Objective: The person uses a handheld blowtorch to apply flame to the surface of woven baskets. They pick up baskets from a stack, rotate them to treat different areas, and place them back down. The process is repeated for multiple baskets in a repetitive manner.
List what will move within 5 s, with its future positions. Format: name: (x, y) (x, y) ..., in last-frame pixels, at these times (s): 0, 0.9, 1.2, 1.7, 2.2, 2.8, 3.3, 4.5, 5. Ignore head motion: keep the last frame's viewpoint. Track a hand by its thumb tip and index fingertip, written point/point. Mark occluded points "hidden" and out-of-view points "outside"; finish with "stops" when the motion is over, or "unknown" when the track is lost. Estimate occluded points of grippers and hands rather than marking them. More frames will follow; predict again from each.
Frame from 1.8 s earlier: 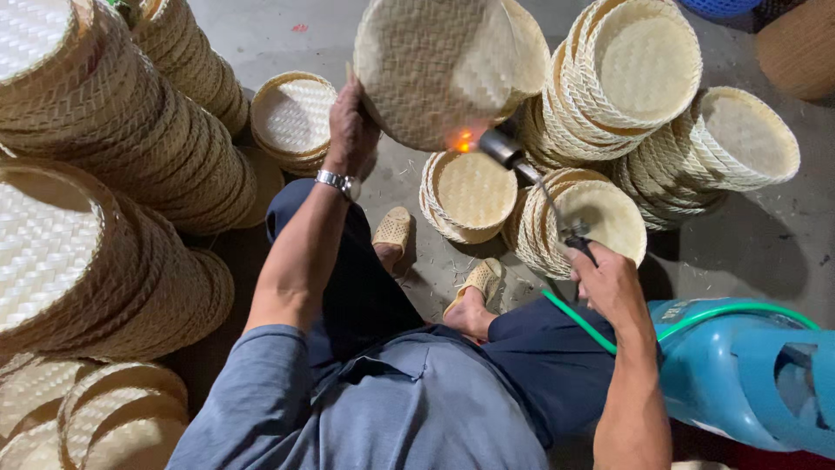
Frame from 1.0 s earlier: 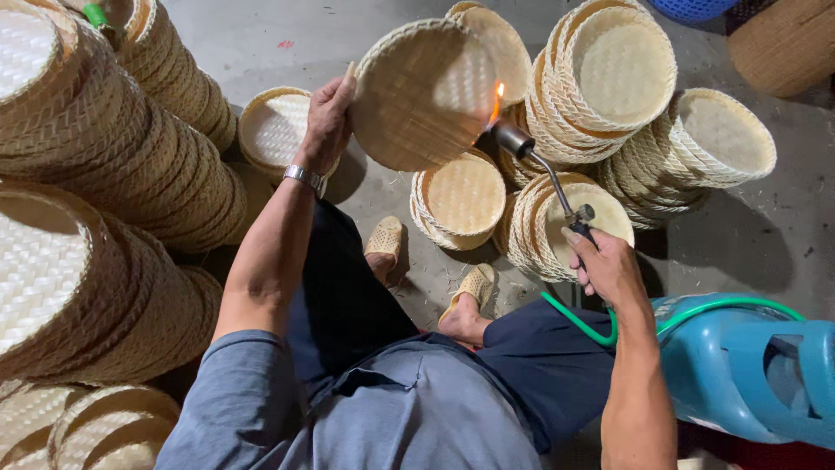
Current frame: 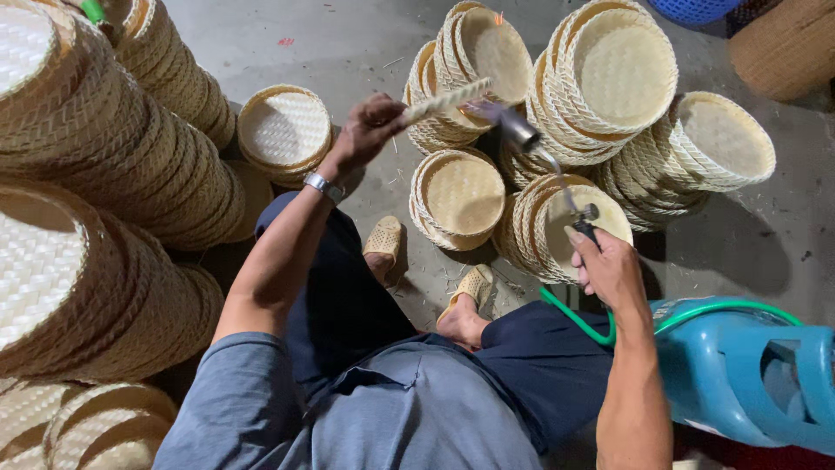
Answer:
handheld gas blowtorch: (558, 176) (516, 161) (557, 160) (555, 173) (515, 201) (494, 203) (471, 226) (529, 250) (537, 233)
round woven bamboo basket: (441, 103) (434, 99) (346, 87) (268, 112) (287, 150) stops
left hand: (408, 122)/(409, 115) (413, 170)/(417, 167) (365, 148)/(357, 149) (307, 170)/(306, 161) (322, 232)/(312, 224) (378, 149)/(367, 125) (425, 163)/(418, 141) (444, 197)/(436, 185) (453, 249)/(453, 250)
right hand: (572, 235)/(572, 256) (538, 213)/(539, 225) (566, 231)/(567, 253) (570, 250)/(574, 275) (534, 256)/(535, 263) (502, 232)/(511, 245) (484, 259)/(494, 259) (550, 281)/(563, 280) (558, 261)/(566, 259)

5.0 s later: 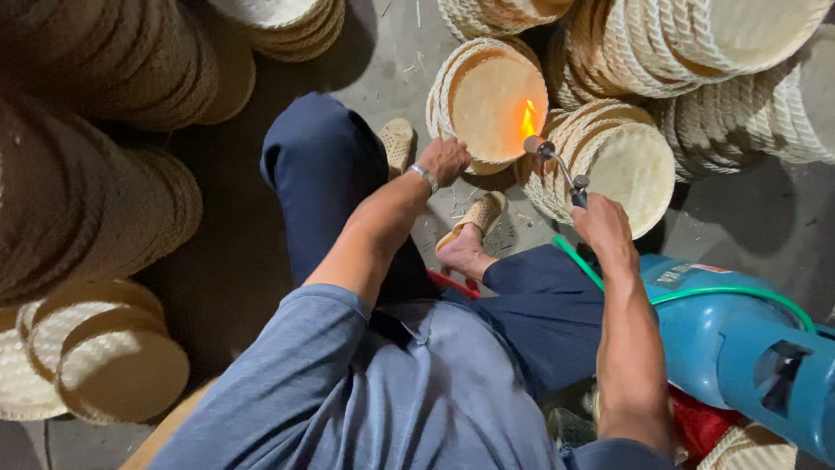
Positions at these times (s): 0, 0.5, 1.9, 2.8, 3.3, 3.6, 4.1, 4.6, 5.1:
handheld gas blowtorch: (562, 168) (543, 115) (587, 123) (642, 187) (672, 193) (697, 193) (702, 190) (638, 190) (638, 175)
round woven bamboo basket: (496, 104) (488, 115) (501, 110) (490, 31) (500, 86) (506, 69) (503, 4) outside (510, 16)
left hand: (458, 163)/(456, 164) (464, 175)/(470, 162) (464, 166)/(461, 164) (478, 111)/(481, 102) (455, 66)/(468, 43) (424, 31)/(446, 9) outside outside (429, 9)/outside
right hand: (577, 207)/(585, 205) (549, 158)/(562, 164) (586, 177)/(591, 190) (661, 270)/(654, 281) (682, 274)/(673, 283) (695, 279)/(683, 288) (700, 281)/(687, 289) (661, 273)/(650, 276) (649, 254)/(640, 262)

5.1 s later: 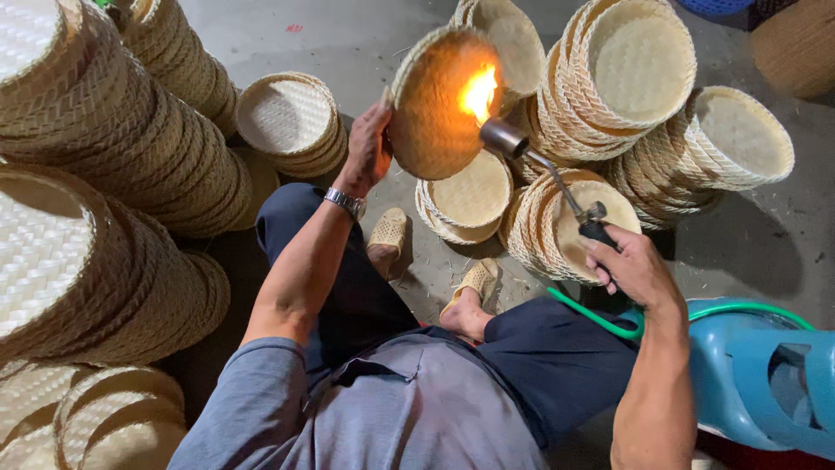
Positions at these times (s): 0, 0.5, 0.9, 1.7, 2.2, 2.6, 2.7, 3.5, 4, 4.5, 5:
handheld gas blowtorch: (557, 180) (547, 149) (526, 169) (521, 188) (519, 196) (534, 198) (527, 199) (559, 153) (570, 153) (572, 148) (556, 152)
round woven bamboo basket: (445, 103) (442, 121) (426, 128) (398, 126) (399, 118) (415, 103) (419, 102) (346, 72) (298, 95) (288, 113) (292, 116)
left hand: (384, 104)/(400, 94) (414, 126)/(428, 119) (408, 124)/(417, 111) (357, 104)/(391, 100) (384, 98)/(382, 89) (363, 87)/(379, 73) (364, 86)/(381, 71) (352, 100)/(356, 95) (323, 140)/(324, 141) (316, 151)/(319, 151) (320, 157)/(318, 144)
right hand: (587, 238)/(586, 249) (575, 217)/(578, 231) (565, 232)/(571, 246) (557, 249)/(563, 262) (556, 251)/(559, 264) (562, 252)/(563, 265) (561, 250)/(562, 264) (582, 231)/(577, 234) (591, 226)/(592, 232) (593, 219)/(600, 234) (577, 218)/(580, 225)

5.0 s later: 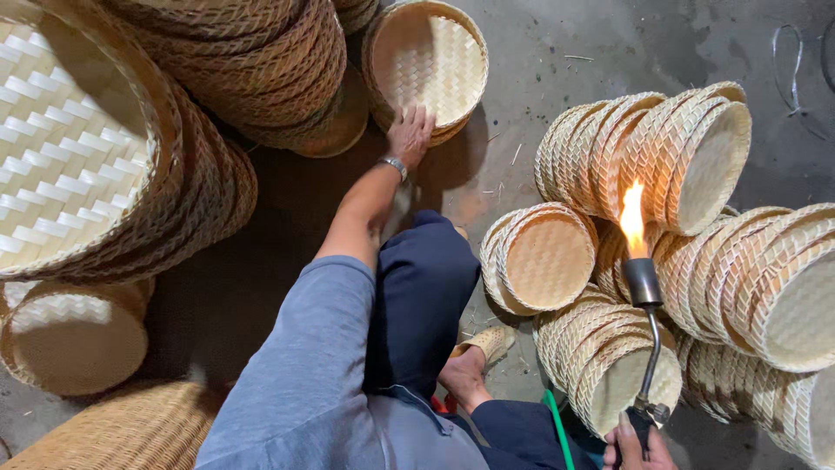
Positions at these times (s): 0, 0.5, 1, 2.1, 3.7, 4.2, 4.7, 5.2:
handheld gas blowtorch: (654, 343) (615, 356) (611, 342) (550, 348) (599, 328) (658, 309) (682, 364) (720, 453)
round woven bamboo basket: (425, 65) (447, 57) stops
round woven bamboo basket: (548, 260) (548, 260) (548, 260) (548, 260) (568, 268) (558, 266) (610, 262) (628, 252)
left hand: (422, 132)/(430, 116) (438, 140)/(439, 107) (594, 314)/(638, 272) (607, 281)/(624, 258) (531, 295)/(527, 292) (521, 302)/(517, 299) (596, 282)/(607, 276) (621, 264)/(628, 255)
right hand: (623, 421)/(619, 426) (598, 419)/(592, 417) (597, 370)/(592, 389) (543, 394)/(551, 402) (603, 358)/(608, 360) (640, 346)/(643, 345) unknown

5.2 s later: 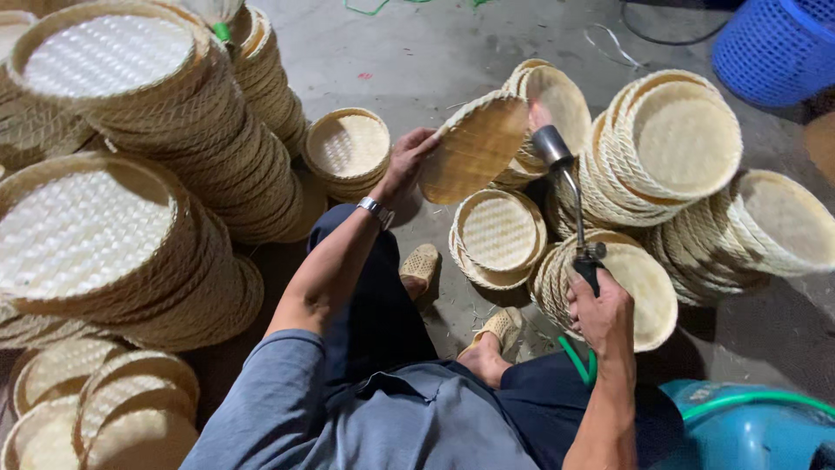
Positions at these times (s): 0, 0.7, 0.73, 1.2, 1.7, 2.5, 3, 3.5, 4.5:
handheld gas blowtorch: (577, 205) (548, 216) (554, 217) (566, 240) (621, 214) (644, 217) (650, 237) (574, 234) (608, 232)
round woven bamboo basket: (472, 148) (498, 138) (498, 136) (484, 123) (507, 158) (545, 249) (507, 203) (480, 153) (474, 166)
left hand: (437, 136)/(445, 134) (432, 132)/(445, 130) (431, 132)/(444, 130) (412, 129)/(427, 125) (427, 153)/(448, 146) (471, 190)/(483, 169) (482, 197)/(483, 176) (455, 166)/(447, 154) (411, 139)/(422, 140)
right hand: (569, 273)/(568, 285) (555, 289)/(552, 293) (558, 289)/(555, 291) (573, 319)/(567, 320) (587, 281)/(585, 285) (600, 295)/(608, 281) (624, 301)/(622, 314) (588, 299)/(589, 309) (616, 300)/(616, 329)

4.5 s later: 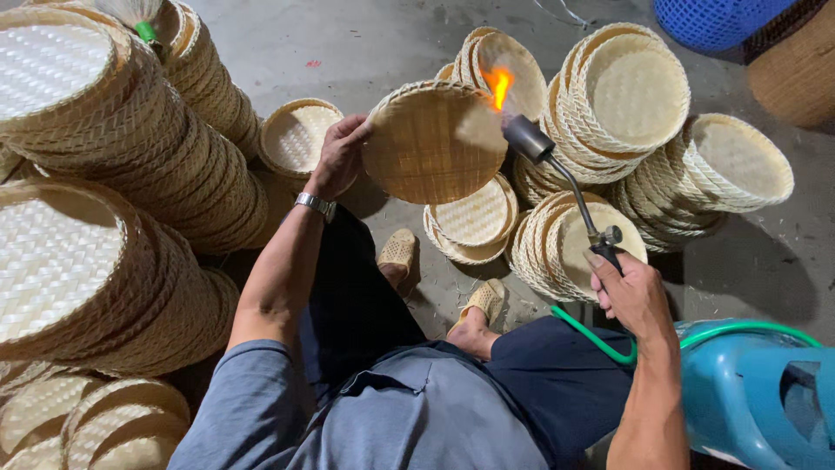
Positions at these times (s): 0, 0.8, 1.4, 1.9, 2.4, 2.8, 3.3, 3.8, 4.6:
handheld gas blowtorch: (574, 191) (569, 205) (539, 186) (508, 189) (500, 212) (507, 203) (547, 211) (578, 193) (569, 196)
round woven bamboo basket: (433, 142) (426, 100) (440, 112) (449, 134) (400, 132) (400, 127) (416, 106) (435, 116) (457, 133)
left hand: (367, 124)/(378, 123) (347, 106)/(366, 106) (378, 117)/(395, 113) (402, 138)/(412, 131) (355, 133)/(365, 127) (345, 136)/(355, 126) (343, 111)/(358, 96) (363, 93)/(380, 89) (448, 196)/(453, 199)
right hand: (590, 256)/(593, 285) (588, 269)/(587, 290) (553, 252)/(558, 265) (534, 243)/(547, 256) (531, 266)/(542, 277) (534, 263)/(541, 272) (575, 266)/(577, 290) (591, 258)/(587, 281) (578, 249)/(578, 270)

